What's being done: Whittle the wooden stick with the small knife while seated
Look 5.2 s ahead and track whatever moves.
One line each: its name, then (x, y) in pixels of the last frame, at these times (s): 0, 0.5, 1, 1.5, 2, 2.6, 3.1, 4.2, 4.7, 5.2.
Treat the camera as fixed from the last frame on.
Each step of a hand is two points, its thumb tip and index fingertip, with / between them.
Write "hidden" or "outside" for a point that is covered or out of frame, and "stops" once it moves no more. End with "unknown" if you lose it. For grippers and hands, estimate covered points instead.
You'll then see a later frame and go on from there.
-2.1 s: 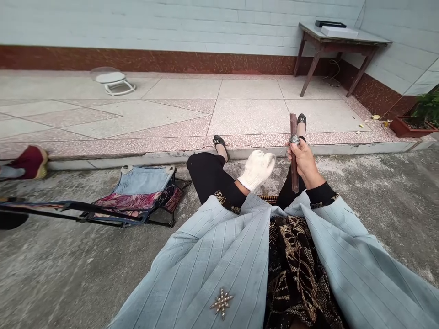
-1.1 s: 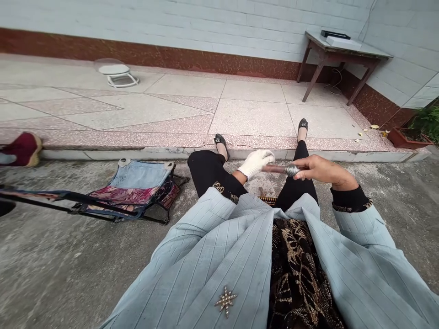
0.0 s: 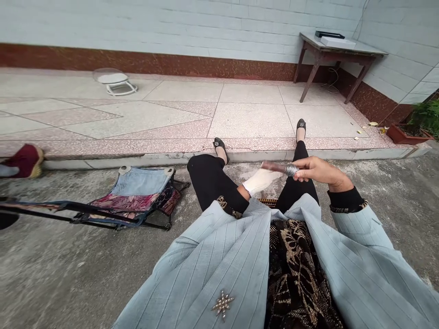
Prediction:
brown wooden stick wrapped with silver-gray line: (292, 170) (287, 162) (292, 175) (286, 156) (287, 186) (289, 155) (284, 177) (288, 160) (290, 164) (286, 169)
left hand: (285, 173)/(284, 177) (283, 179)/(282, 184) (279, 171)/(280, 174) (280, 177)/(280, 182) (281, 178)/(278, 180) (283, 180)/(280, 183) (278, 171)/(279, 175) (279, 176)/(278, 180) (279, 180)/(275, 180) (279, 175)/(281, 178)
right hand: (293, 177)/(288, 177) (287, 167)/(289, 169) (295, 181)/(291, 183) (287, 160)/(287, 161) (292, 187)/(291, 187) (290, 161)/(290, 161) (287, 181)/(281, 181) (289, 168)/(289, 170) (293, 170)/(292, 169) (289, 176)/(283, 173)

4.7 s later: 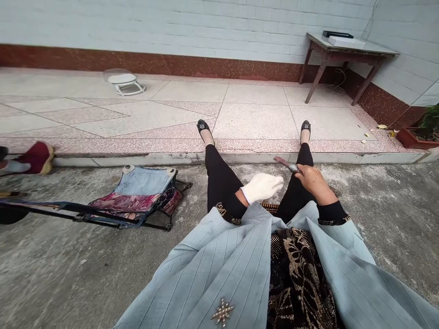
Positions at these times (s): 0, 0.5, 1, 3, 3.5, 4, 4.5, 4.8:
brown wooden stick wrapped with silver-gray line: (294, 168) (290, 174) (294, 163) (291, 178) (294, 168) (295, 181) (300, 168) (301, 164)
right hand: (297, 175)/(296, 174) (293, 182)/(286, 179) (296, 169)/(292, 167) (294, 183)/(296, 188) (296, 173)/(297, 177) (298, 184)/(301, 188) (301, 175)/(302, 180) (301, 170)/(302, 175)

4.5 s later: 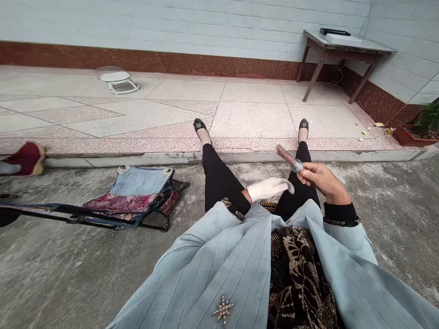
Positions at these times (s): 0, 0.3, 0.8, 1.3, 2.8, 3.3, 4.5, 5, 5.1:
brown wooden stick wrapped with silver-gray line: (298, 166) (298, 163) (290, 184) (290, 196) (293, 183) (294, 168) (294, 167) (287, 189) (288, 182)
left hand: (289, 185)/(291, 192) (286, 191)/(287, 198) (279, 185)/(275, 186) (286, 183)/(278, 188) (282, 181)/(283, 184) (282, 187)/(280, 187) (284, 190)/(280, 190) (280, 180)/(279, 183) (281, 182)/(281, 184)
right hand: (298, 174)/(299, 178) (298, 169)/(300, 174) (294, 186)/(299, 190) (296, 202)/(298, 204) (297, 188)/(295, 191) (295, 173)/(299, 178) (296, 172)/(298, 176) (291, 194)/(292, 197) (291, 188)/(292, 192)

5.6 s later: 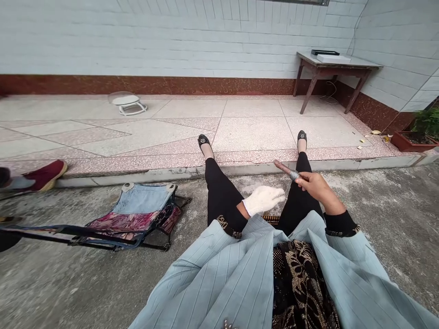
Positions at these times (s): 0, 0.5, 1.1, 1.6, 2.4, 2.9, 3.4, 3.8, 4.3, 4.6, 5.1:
brown wooden stick wrapped with silver-gray line: (295, 176) (290, 209) (291, 185) (293, 183) (284, 191) (276, 181) (278, 168) (290, 165) (294, 191) (295, 164) (290, 182)
left hand: (284, 197)/(280, 199) (285, 195)/(282, 198) (285, 198)/(284, 205) (286, 205)/(281, 206) unknown
right hand: (295, 181)/(297, 184) (295, 210)/(298, 213) (292, 189)/(296, 195) (295, 186)/(297, 190) (287, 196)/(289, 201) (280, 183)/(282, 185) (281, 176)/(282, 180) (292, 169)/(295, 175) (301, 195)/(299, 198) (298, 170)/(300, 176) (294, 185)/(297, 188)

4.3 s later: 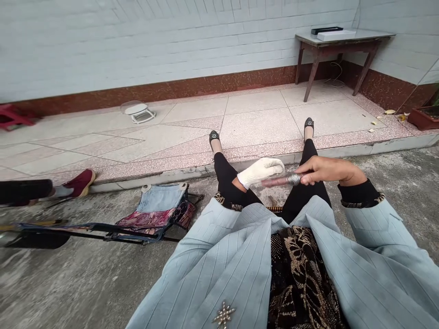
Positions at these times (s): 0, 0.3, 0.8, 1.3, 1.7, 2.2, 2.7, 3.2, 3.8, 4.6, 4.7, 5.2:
brown wooden stick wrapped with silver-gray line: (294, 179) (294, 152) (292, 171) (292, 153) (294, 148) (290, 178) (299, 145) (294, 159) (288, 154) (286, 183) (286, 185) (289, 154)
left hand: (283, 170)/(283, 175) (288, 180)/(287, 187) (283, 182)/(280, 183) (285, 178)/(285, 186) (288, 183)/(292, 188) (275, 176)/(276, 177) (287, 183)/(290, 189) (274, 179)/(275, 180) (282, 177)/(285, 182) (272, 176)/(275, 176) (276, 175)/(279, 177) (279, 180)/(281, 183)
right hand: (301, 182)/(300, 186) (297, 158)/(300, 164) (296, 173)/(299, 176) (295, 160)/(297, 167) (295, 154)/(297, 158) (296, 178)/(298, 182) (298, 151)/(302, 158) (295, 164)/(299, 168) (289, 158)/(293, 165) (290, 184)/(296, 187) (290, 186)/(293, 189) (290, 160)/(293, 165)

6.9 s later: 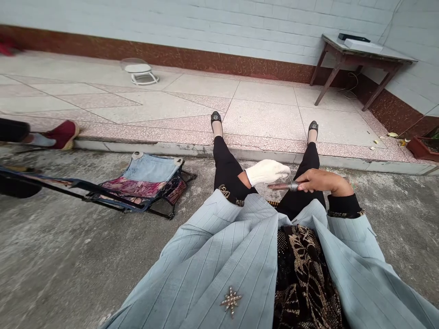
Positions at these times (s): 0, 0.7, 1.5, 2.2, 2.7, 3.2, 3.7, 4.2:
brown wooden stick wrapped with silver-gray line: (294, 186) (304, 155) (300, 171) (295, 174) (302, 160) (301, 160) (292, 179) (300, 158)
right hand: (299, 188)/(304, 191) (306, 160)/(307, 166) (305, 175)/(304, 179) (298, 178)/(303, 182) (303, 165)/(304, 172) (301, 164)/(303, 169) (296, 183)/(297, 187) (300, 162)/(302, 167)

